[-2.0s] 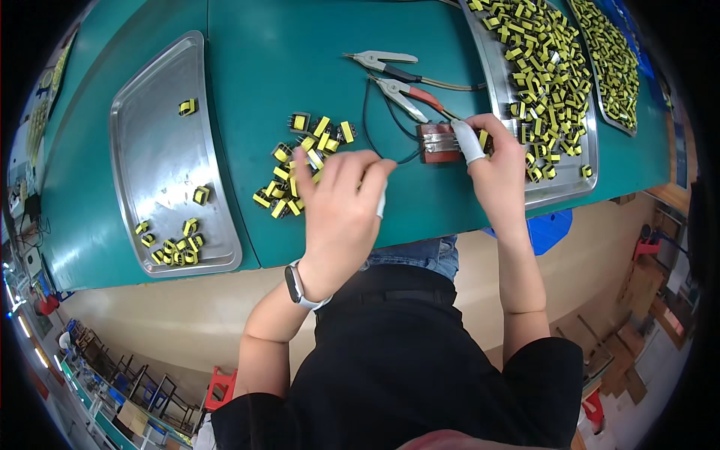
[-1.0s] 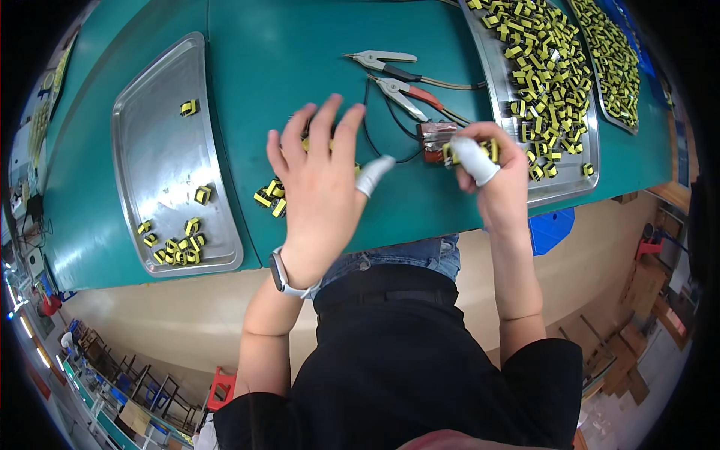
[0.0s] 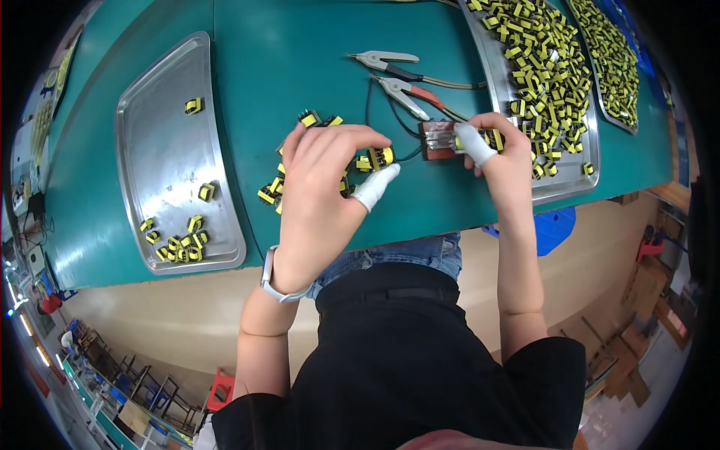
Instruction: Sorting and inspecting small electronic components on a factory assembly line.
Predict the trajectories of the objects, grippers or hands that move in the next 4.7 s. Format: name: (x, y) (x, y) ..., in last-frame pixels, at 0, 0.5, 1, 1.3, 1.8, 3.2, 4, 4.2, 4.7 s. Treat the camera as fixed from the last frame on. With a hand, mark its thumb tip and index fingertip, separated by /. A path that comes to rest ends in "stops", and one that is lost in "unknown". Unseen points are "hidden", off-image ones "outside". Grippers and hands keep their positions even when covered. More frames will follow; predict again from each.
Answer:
small yellow and black transformer: (495, 139) (447, 192) (492, 153) (478, 166) (538, 146) hidden hidden hidden hidden
small yellow and black transformer: (481, 137) (481, 141) (480, 145) (504, 140) (538, 133) hidden hidden hidden hidden
small yellow and black transformer: (380, 157) (417, 185) (445, 144) (454, 141) (522, 111) hidden hidden hidden hidden
small yellow and black transformer: hidden hidden hidden hidden hidden (474, 158) (461, 156) (469, 155) (488, 152)
small yellow and black transformer: hidden hidden hidden hidden hidden (412, 183) (422, 197) (428, 197) (449, 175)
left hand: (386, 172)/(380, 147) (418, 204)/(412, 173) (373, 169)/(366, 119) (367, 153)/(361, 125) (388, 192)/(391, 155) (381, 192)/(397, 175) (415, 206)/(419, 182) (425, 214)/(420, 186) (375, 202)/(400, 177)
right hand: (457, 129)/(463, 131) (444, 159)/(428, 164) (447, 163)/(446, 140) (460, 159)/(454, 148) (523, 126)/(531, 109) (463, 164)/(460, 137) (468, 168)/(455, 134) (440, 184)/(417, 178) (461, 137)/(464, 130)

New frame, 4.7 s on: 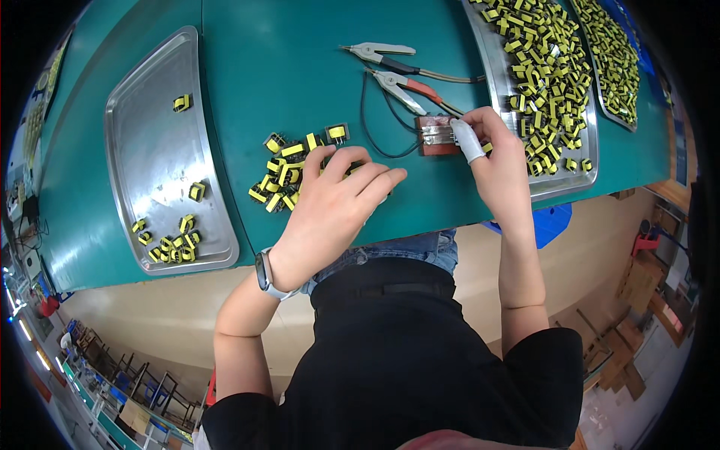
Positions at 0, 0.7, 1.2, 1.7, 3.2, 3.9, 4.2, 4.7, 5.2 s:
small yellow and black transformer: (486, 147) (481, 159) (485, 160) (464, 182) hidden hidden hidden hidden hidden
small yellow and black transformer: (446, 171) (473, 142) (477, 143) (449, 170) hidden hidden hidden hidden hidden
small yellow and black transformer: hidden (446, 137) (454, 136) (434, 171) hidden hidden hidden hidden hidden
small yellow and black transformer: hidden hidden (374, 172) (412, 179) hidden hidden hidden hidden hidden
small yellow and black transformer: hidden hidden hidden hidden (399, 178) (460, 140) (449, 150) (426, 171) (484, 143)
small yellow and black transformer: hidden hidden hidden hidden (381, 194) (381, 194) (390, 194) (408, 193) (460, 132)
small yellow and black transformer: hidden hidden hidden hidden hidden hidden (365, 143) (365, 143) (386, 152)
left hand: (369, 198)/(396, 173) (379, 191)/(384, 154) (364, 187)/(367, 163) (397, 197)/(396, 154) (326, 203)/(350, 156) (343, 193)/(374, 167) (371, 211)/(393, 199) (401, 205)/(416, 181) (364, 162)/(378, 128)
right hand: (458, 131)/(461, 124) (441, 153)/(448, 136) (456, 147)/(451, 133) (425, 180)/(429, 158) (454, 171)/(458, 141) (459, 161)/(452, 133) (465, 154)/(455, 128) (441, 179)/(413, 149) (458, 141)/(454, 123)

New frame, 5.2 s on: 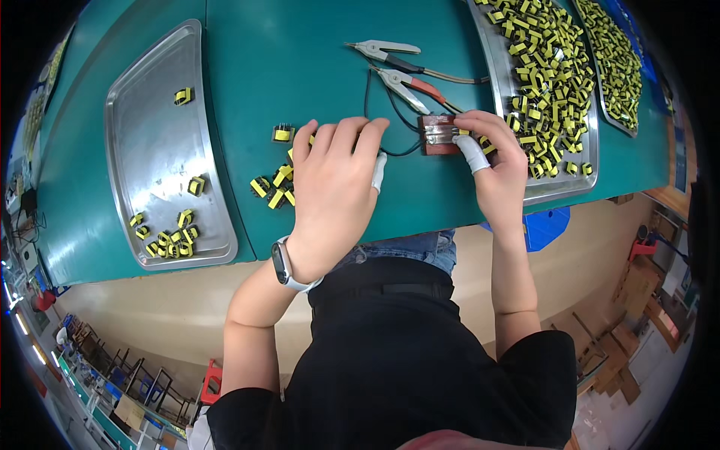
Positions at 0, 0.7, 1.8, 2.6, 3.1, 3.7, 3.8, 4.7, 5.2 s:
small yellow and black transformer: (486, 144) (445, 165) (466, 155) (495, 141) (434, 172) (484, 153) (505, 145) hidden hidden
small yellow and black transformer: (462, 133) (438, 157) (457, 148) (487, 134) hidden hidden hidden hidden hidden
small yellow and black transformer: (389, 150) (420, 164) hidden hidden hidden hidden hidden hidden hidden
small yellow and black transformer: hidden hidden (422, 161) (464, 132) hidden hidden hidden hidden hidden
small yellow and black transformer: hidden hidden hidden (375, 184) (401, 197) (460, 134) (484, 121) hidden hidden
small yellow and black transformer: hidden hidden hidden hidden hidden (339, 169) (351, 167) (380, 174) (462, 133)
left hand: (366, 160)/(382, 127) (403, 200)/(417, 148) (370, 207)/(394, 175) (381, 199)/(382, 174) (408, 218)/(407, 179) (332, 184)/(323, 127) (337, 180)/(338, 131) (323, 195)/(344, 172) (383, 207)/(406, 193)
right hand: (461, 141)/(457, 123) (421, 169)/(419, 155) (428, 160)/(430, 143) (458, 136)/(463, 123) (425, 189)/(417, 168) (463, 146)/(458, 128) (489, 132)/(490, 114) (379, 185)/(383, 159) (471, 154)/(453, 122)

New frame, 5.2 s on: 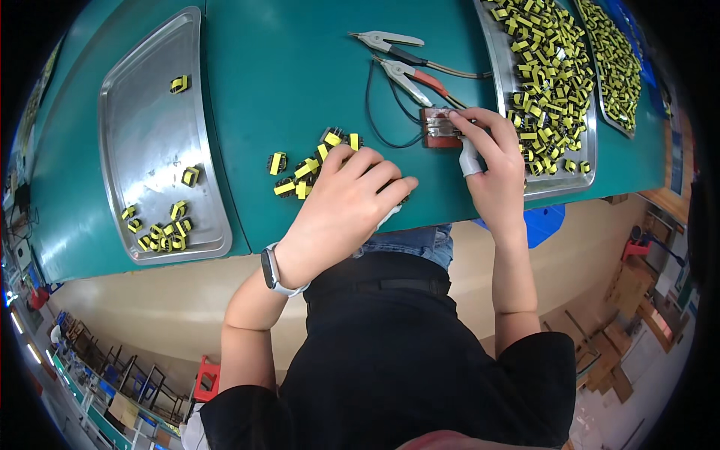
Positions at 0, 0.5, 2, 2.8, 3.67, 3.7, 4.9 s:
small yellow and black transformer: (464, 127) (463, 127) (464, 169) (482, 157) hidden hidden hidden
small yellow and black transformer: hidden (401, 180) (455, 146) (479, 138) hidden hidden hidden
small yellow and black transformer: hidden hidden (392, 164) (461, 127) hidden hidden (479, 143)
small yellow and black transformer: hidden hidden hidden hidden (391, 171) (398, 170) (461, 130)
left hand: (382, 200)/(406, 186) (396, 196)/(398, 169) (390, 176)/(393, 150) (348, 168)/(367, 138) (391, 186)/(428, 164) (391, 186)/(432, 167) (400, 194)/(403, 159)
right hand: (471, 149)/(454, 116) (467, 148)/(452, 118) (455, 146)/(442, 129) (466, 145)/(458, 126) (407, 177)/(403, 148) (407, 179)/(404, 148) (463, 145)/(467, 122)

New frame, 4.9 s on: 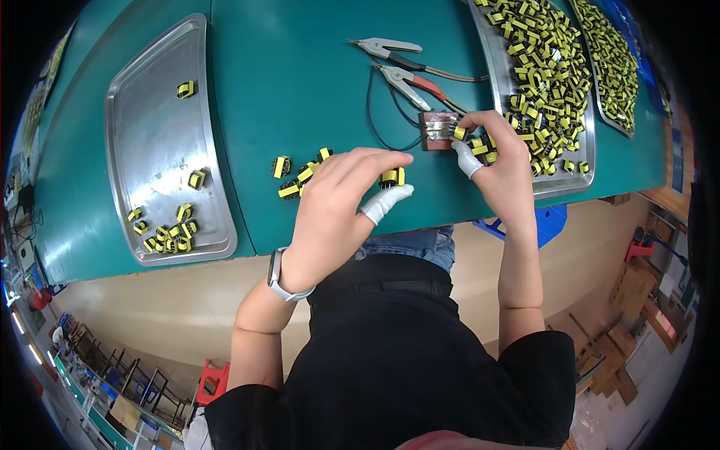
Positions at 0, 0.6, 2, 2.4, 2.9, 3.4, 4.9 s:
small yellow and black transformer: (393, 177) hidden (499, 111) hidden hidden hidden hidden
small yellow and black transformer: hidden hidden hidden (404, 184) (413, 185) (463, 131) (484, 137)
small yellow and black transformer: hidden hidden hidden hidden hidden (392, 184) (461, 133)
left hand: (402, 195)/(404, 161) (385, 190)/(420, 156) (366, 196)/(386, 164) (358, 205)/(391, 175) (360, 200)/(376, 168) (379, 197)/(390, 176) (371, 183)/(368, 150)
right hand: (462, 148)/(466, 125) (411, 167)/(402, 156) (503, 121)/(505, 100) (519, 112)/(546, 95) (410, 199)/(410, 172) (465, 125)/(464, 120) (462, 124)/(463, 120)

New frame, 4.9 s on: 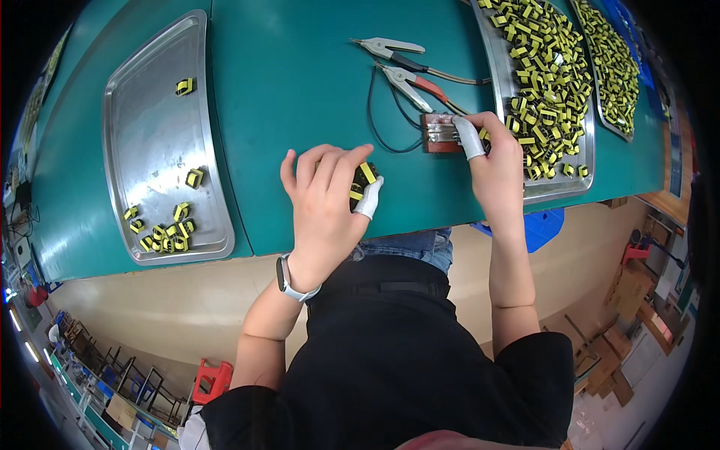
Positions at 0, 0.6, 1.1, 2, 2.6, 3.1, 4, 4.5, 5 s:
small yellow and black transformer: (461, 135) (434, 185) (481, 144) hidden hidden hidden hidden hidden hidden
small yellow and black transformer: (367, 172) (402, 193) (461, 133) (409, 185) (474, 136) hidden hidden hidden hidden
small yellow and black transformer: (356, 196) (356, 196) (356, 196) (392, 200) (459, 134) (419, 163) (473, 141) hidden hidden
small yellow and black transformer: hidden hidden hidden hidden (353, 178) (379, 183) (459, 134) (404, 182) (437, 155)
small yellow and black transformer: hidden hidden hidden hidden hidden (334, 171) (331, 175) (384, 194) (416, 158)
left hand: (370, 184)/(368, 151) (390, 208)/(398, 193) (348, 208)/(362, 177) (397, 213)/(390, 184) (344, 190)/(352, 168) (372, 196)/(381, 167) (327, 189)/(343, 164) (378, 207)/(373, 188) (374, 189)/(381, 169)
right hand: (463, 126)/(464, 122) (442, 169)/(421, 171) (457, 149)/(455, 126) (423, 193)/(394, 172) (461, 146)/(460, 124) (440, 151)/(405, 151) (463, 148)/(461, 129) (426, 178)/(389, 170) (413, 173)/(428, 144)

